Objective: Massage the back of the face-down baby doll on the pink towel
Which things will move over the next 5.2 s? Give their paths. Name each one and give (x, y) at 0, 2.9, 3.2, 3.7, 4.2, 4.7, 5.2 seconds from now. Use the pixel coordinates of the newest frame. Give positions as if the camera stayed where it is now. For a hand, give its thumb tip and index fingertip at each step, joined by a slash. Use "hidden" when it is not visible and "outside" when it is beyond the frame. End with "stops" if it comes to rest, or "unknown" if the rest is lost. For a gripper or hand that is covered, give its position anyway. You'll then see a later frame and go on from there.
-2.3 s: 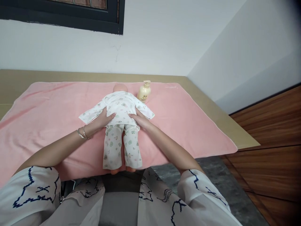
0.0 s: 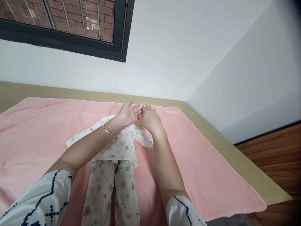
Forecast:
left hand: (133, 101)/(141, 105) (108, 119)/(113, 117) (103, 118)/(107, 116) (104, 119)/(107, 117) (104, 121)/(108, 118) (104, 122)/(107, 118) (111, 129)/(114, 123)
right hand: (141, 113)/(142, 107) (98, 132)/(100, 116) (107, 126)/(106, 119) (109, 125)/(111, 118) (111, 124)/(113, 117) (108, 128)/(105, 121) (114, 126)/(119, 119)

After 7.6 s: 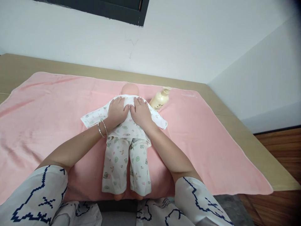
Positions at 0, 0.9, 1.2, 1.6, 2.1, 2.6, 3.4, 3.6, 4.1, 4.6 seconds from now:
left hand: (127, 105)/(126, 99) (129, 105)/(128, 103) (127, 105)/(127, 99) (128, 108)/(127, 101) (130, 111)/(127, 102) (126, 104)/(125, 98) (129, 106)/(128, 100) (126, 104)/(124, 98) (127, 105)/(124, 98) (128, 106)/(127, 99)
right hand: (132, 105)/(135, 98) (132, 105)/(133, 97) (131, 108)/(134, 101) (132, 104)/(136, 97) (134, 104)/(135, 97) (130, 109)/(130, 102) (132, 105)/(134, 98) stops

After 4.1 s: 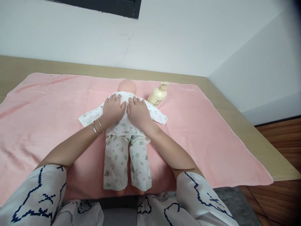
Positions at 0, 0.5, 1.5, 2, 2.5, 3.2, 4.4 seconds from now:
left hand: (125, 103)/(121, 96) (126, 104)/(124, 96) (121, 101)/(123, 96) (122, 101)/(122, 95) (124, 104)/(126, 99) (125, 85)/(128, 82) (134, 74)/(146, 78)
right hand: (129, 106)/(130, 98) (129, 105)/(131, 96) (126, 104)/(124, 97) (128, 103)/(126, 93) (123, 131)/(126, 131) (132, 145)/(130, 146) (162, 88)/(159, 86)

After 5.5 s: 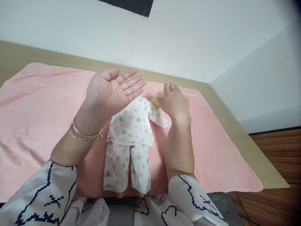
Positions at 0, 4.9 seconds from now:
left hand: (120, 64)/(136, 69) (171, 111)/(175, 91)

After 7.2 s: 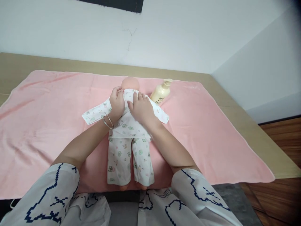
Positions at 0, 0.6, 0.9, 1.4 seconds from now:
left hand: (121, 91)/(124, 89) (123, 92)/(126, 91) (126, 97)/(128, 93) (127, 102)/(127, 95)

